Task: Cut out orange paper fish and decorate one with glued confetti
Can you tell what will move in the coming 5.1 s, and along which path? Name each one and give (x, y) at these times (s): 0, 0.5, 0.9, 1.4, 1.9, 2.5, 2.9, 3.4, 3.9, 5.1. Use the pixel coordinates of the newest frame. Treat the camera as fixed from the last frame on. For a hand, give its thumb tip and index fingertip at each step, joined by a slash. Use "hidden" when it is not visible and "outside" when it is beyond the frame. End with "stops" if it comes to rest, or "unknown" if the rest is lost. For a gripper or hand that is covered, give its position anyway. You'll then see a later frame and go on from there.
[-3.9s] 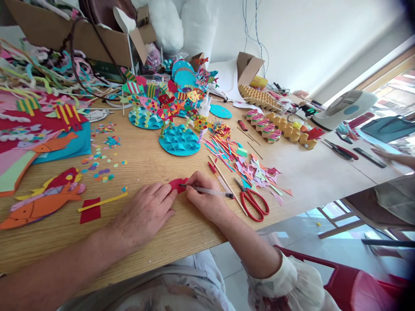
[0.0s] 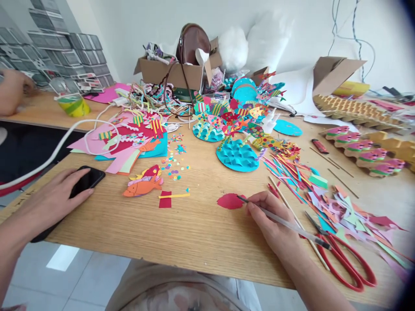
clear pen with black cap: (281, 221) (281, 222) (282, 221) (287, 217) (279, 202) (275, 209) (273, 209) stops
right hand: (247, 204)/(247, 207) (247, 205)/(247, 207) (247, 204)/(247, 205) (254, 201)/(254, 204) (255, 198)/(255, 199) (252, 203)/(251, 204) (251, 203)/(250, 204) (250, 203)/(249, 203) (250, 202)/(250, 204) (250, 204)/(251, 207)

